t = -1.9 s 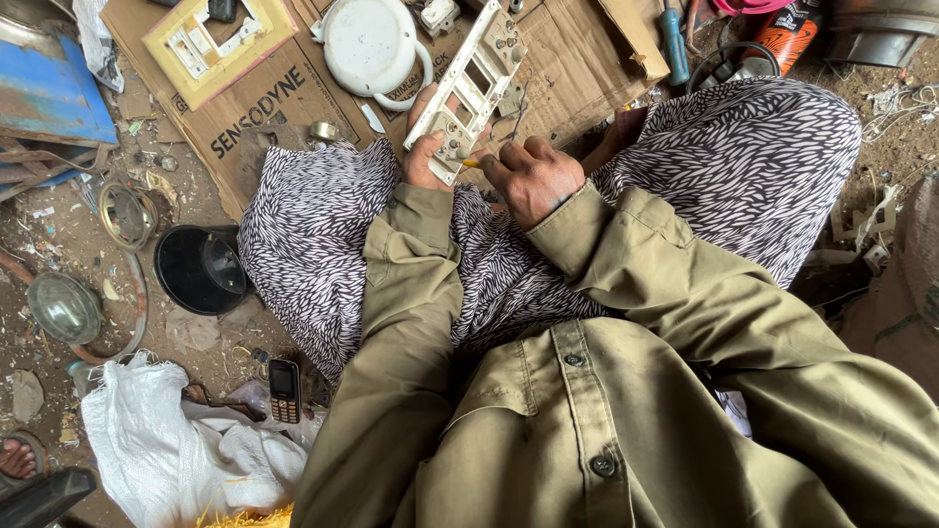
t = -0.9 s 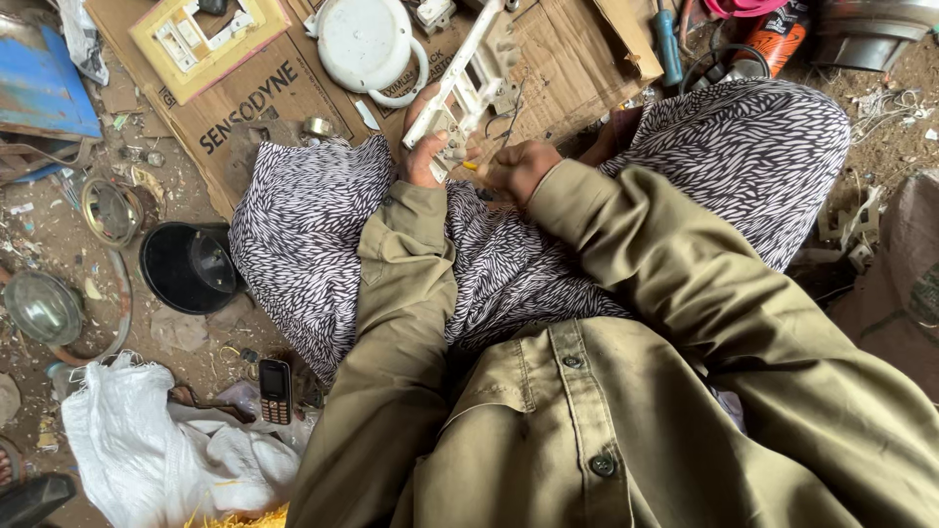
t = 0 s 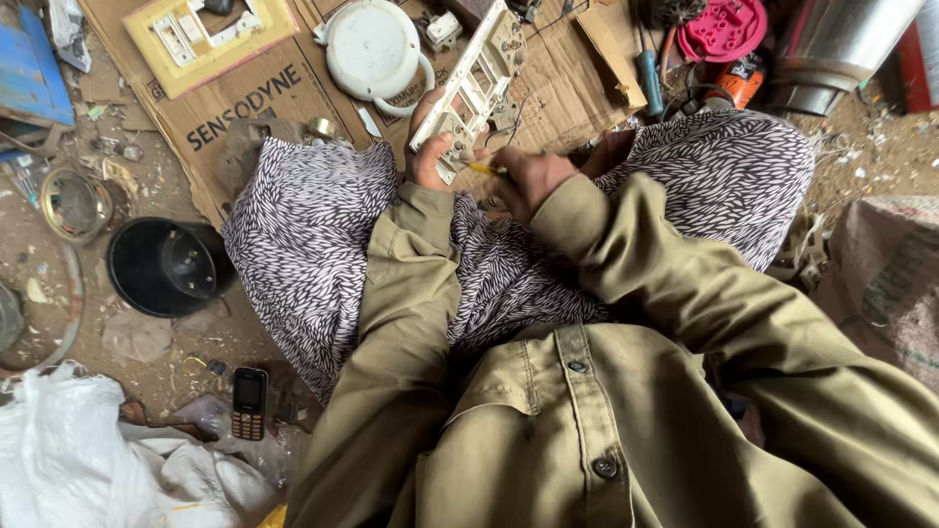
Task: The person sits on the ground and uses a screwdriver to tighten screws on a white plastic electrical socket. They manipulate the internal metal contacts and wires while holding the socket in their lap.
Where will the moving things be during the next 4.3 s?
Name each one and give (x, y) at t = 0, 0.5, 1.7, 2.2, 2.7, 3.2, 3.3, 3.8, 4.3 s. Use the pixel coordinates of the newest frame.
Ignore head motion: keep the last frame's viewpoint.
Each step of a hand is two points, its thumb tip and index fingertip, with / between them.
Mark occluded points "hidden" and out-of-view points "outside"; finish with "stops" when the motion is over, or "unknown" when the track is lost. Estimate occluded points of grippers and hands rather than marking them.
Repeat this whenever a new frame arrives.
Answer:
white plastic socket panel: (468, 91) (468, 87) (470, 83) (474, 83) (476, 93) (477, 88) (474, 87) (478, 84) (487, 77)
yellow and green screwdriver: (491, 172) (487, 178) (491, 186) (495, 182) (489, 175) (489, 186) (494, 180) (509, 166) (500, 138)
left hand: (441, 142)/(438, 92) (438, 142)/(434, 89) (435, 136)/(436, 81) (441, 134)/(440, 79) (446, 142)/(446, 91) (442, 137)/(446, 89) (438, 137)/(442, 84) (428, 135)/(438, 81) (465, 141)/(466, 92)
right hand: (488, 182)/(496, 169) (482, 170)/(475, 190) (500, 170)/(495, 199) (504, 170)/(494, 193) (499, 189)/(490, 164) (493, 186)/(482, 201) (496, 188)/(490, 198) (513, 172)/(502, 180) (486, 154)/(497, 141)

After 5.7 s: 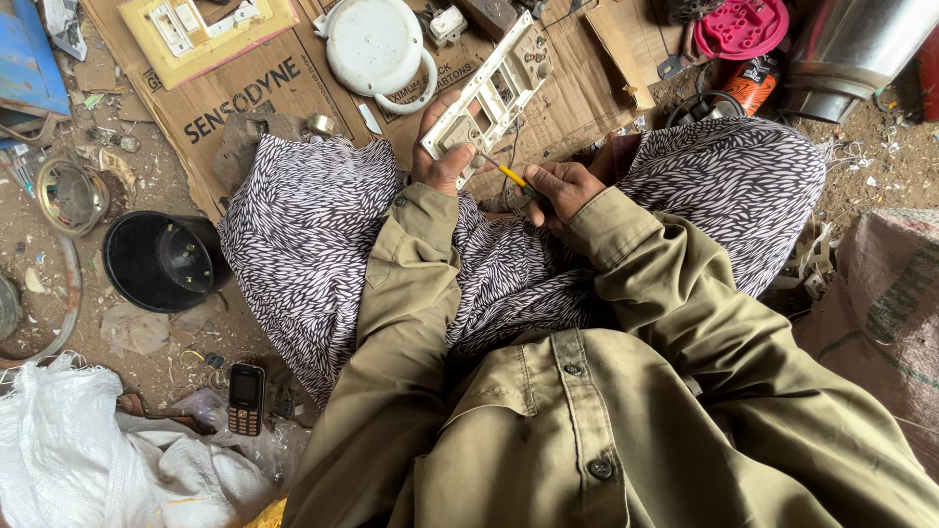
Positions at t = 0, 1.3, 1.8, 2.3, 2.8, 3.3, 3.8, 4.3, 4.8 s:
white plastic socket panel: (489, 97) (492, 129) (491, 127) (493, 125) (493, 109) (498, 110) (496, 133) (486, 99) (520, 122)
yellow and green screwdriver: (524, 183) (514, 167) (521, 179) (518, 181) (517, 187) (517, 177) (520, 167) (578, 90) (593, 71)
left hand: (468, 149)/(455, 94) (463, 142)/(470, 108) (465, 143)/(468, 103) (469, 154)/(471, 108) (470, 155)/(469, 108) (471, 153)/(473, 106) (468, 133)/(472, 104) (431, 147)/(437, 111) (472, 169)/(477, 122)
right hand: (531, 169)/(516, 194) (523, 184)/(537, 161) (523, 187)/(525, 187) (521, 182)/(512, 197) (529, 184)/(515, 205) (516, 198)/(523, 187) (526, 177)/(525, 158) (540, 105)/(562, 100) (550, 108)/(572, 65)

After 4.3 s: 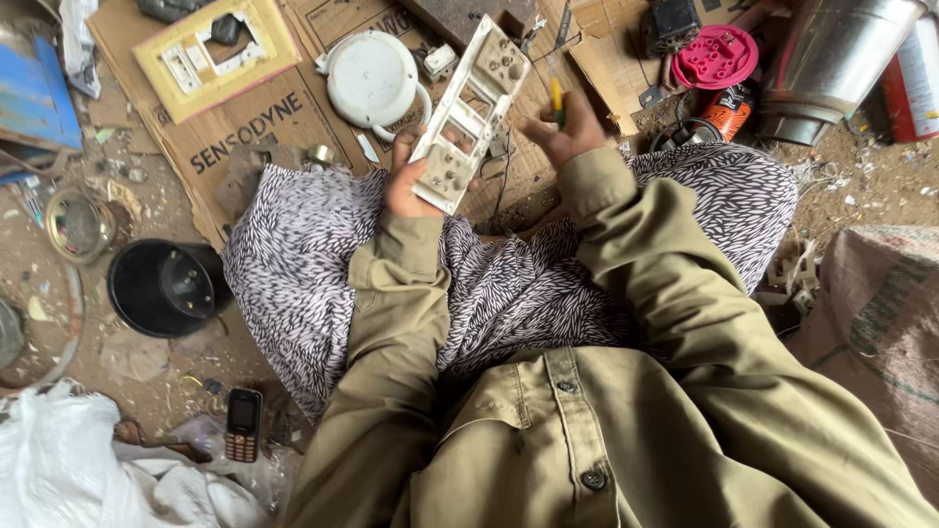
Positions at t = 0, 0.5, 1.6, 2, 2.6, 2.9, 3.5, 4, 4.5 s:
white plastic socket panel: (469, 114) (504, 134) (461, 137) (464, 137) (462, 140) (462, 142) (469, 140) stops
yellow and green screwdriver: (558, 103) (570, 84) (489, 156) (491, 165) (498, 152) (500, 152) (502, 146) (500, 156) (496, 156)
left hand: (419, 162)/(424, 128) (459, 181)/(464, 137) (441, 142)/(422, 112) (444, 143)/(427, 107) (446, 141)/(429, 108) (447, 140)/(429, 108) (458, 141)/(441, 110) stops
right hand: (521, 118)/(544, 113) (531, 120)/(550, 80) (491, 155)/(486, 174) (502, 154)/(493, 177) (490, 163)/(503, 151) (501, 156)/(501, 150) (508, 164)/(512, 157) (493, 164)/(500, 160) (496, 154)/(496, 173)

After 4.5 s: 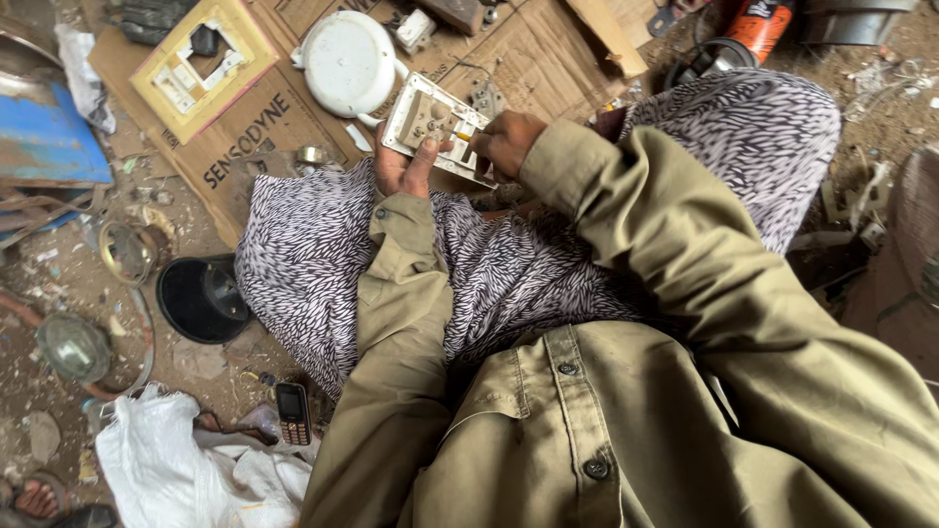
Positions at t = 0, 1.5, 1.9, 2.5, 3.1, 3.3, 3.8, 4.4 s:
yellow and green screwdriver: (474, 141) (476, 158) (478, 154) (478, 154) (474, 153) (469, 150) (484, 157) (472, 157)
left hand: (430, 140)/(411, 110) (401, 126)/(416, 129) (400, 126)/(415, 127) (400, 126)/(414, 126) (404, 132)/(412, 114) (403, 132)/(413, 116) (408, 132)/(415, 116) (412, 131)/(422, 115)
right hand: (473, 140)/(479, 158) (483, 144)/(477, 171) (480, 153)/(481, 165) (484, 143)/(475, 159) (472, 155)/(483, 165) (482, 170)/(494, 162) (486, 175)/(488, 165) (475, 153)/(465, 177)

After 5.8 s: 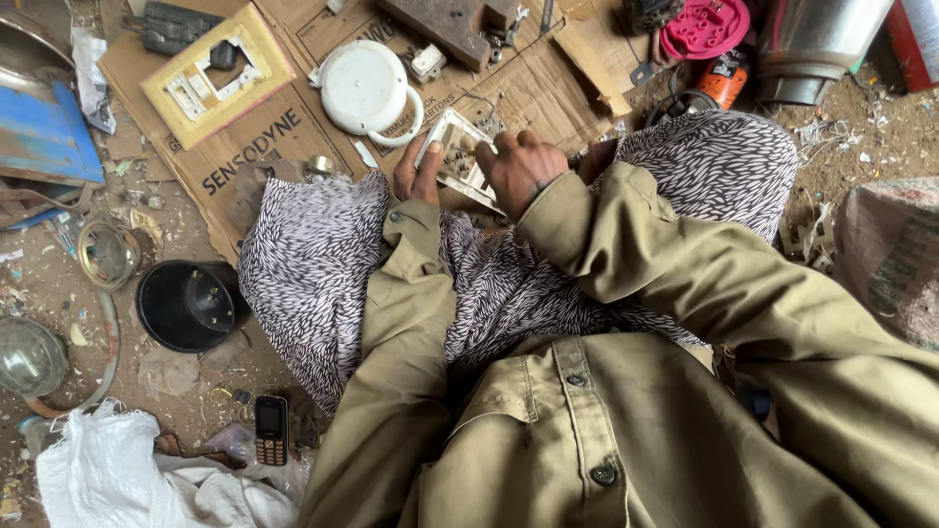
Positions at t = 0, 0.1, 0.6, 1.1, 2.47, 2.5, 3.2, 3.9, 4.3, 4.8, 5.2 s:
right hand: (479, 205)/(483, 149) (482, 196)/(480, 145) (493, 171)/(495, 159) (493, 163)/(496, 147) (480, 153)/(495, 172) (480, 150)/(493, 173) (526, 207)/(482, 137) (478, 157)/(482, 174) (502, 169)/(493, 140) (495, 156)/(495, 141) (480, 157)/(484, 177)

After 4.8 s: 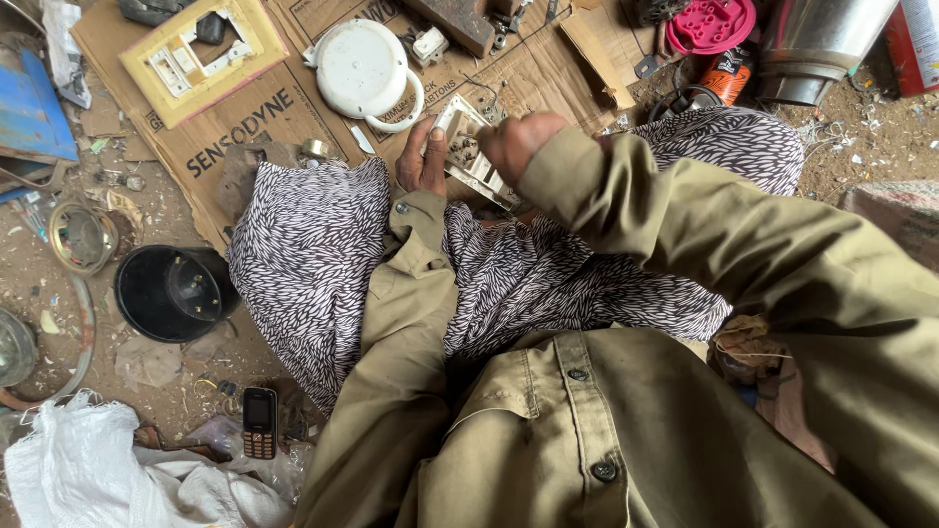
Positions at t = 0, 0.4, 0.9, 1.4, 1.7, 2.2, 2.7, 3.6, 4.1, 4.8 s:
white plastic socket panel: (475, 153) (476, 149) (476, 153) (475, 148) (477, 154) (478, 149) (483, 103) (442, 145) stops
yellow and green screwdriver: (483, 141) (488, 154) (485, 148) (488, 157) (485, 149) (487, 155) (587, 99) hidden hidden (565, 13)
left hand: (438, 131)/(443, 119) (436, 129)/(443, 116) (438, 130)/(444, 116) (435, 131)/(443, 118) (440, 132)/(445, 119) (439, 133)/(442, 120) (479, 143)/(464, 108) (227, 180)/(222, 168) (295, 160)/(290, 150) (397, 94)/(392, 84)
right hand: (504, 151)/(505, 136) (488, 151)/(491, 171) (513, 184)/(495, 136) (472, 167)/(488, 158) (507, 180)/(488, 134) (482, 155)/(482, 170) (572, 110)/(578, 100) (535, 31)/(536, 27) (507, 80)/(528, 40) (538, 52)/(552, 23)

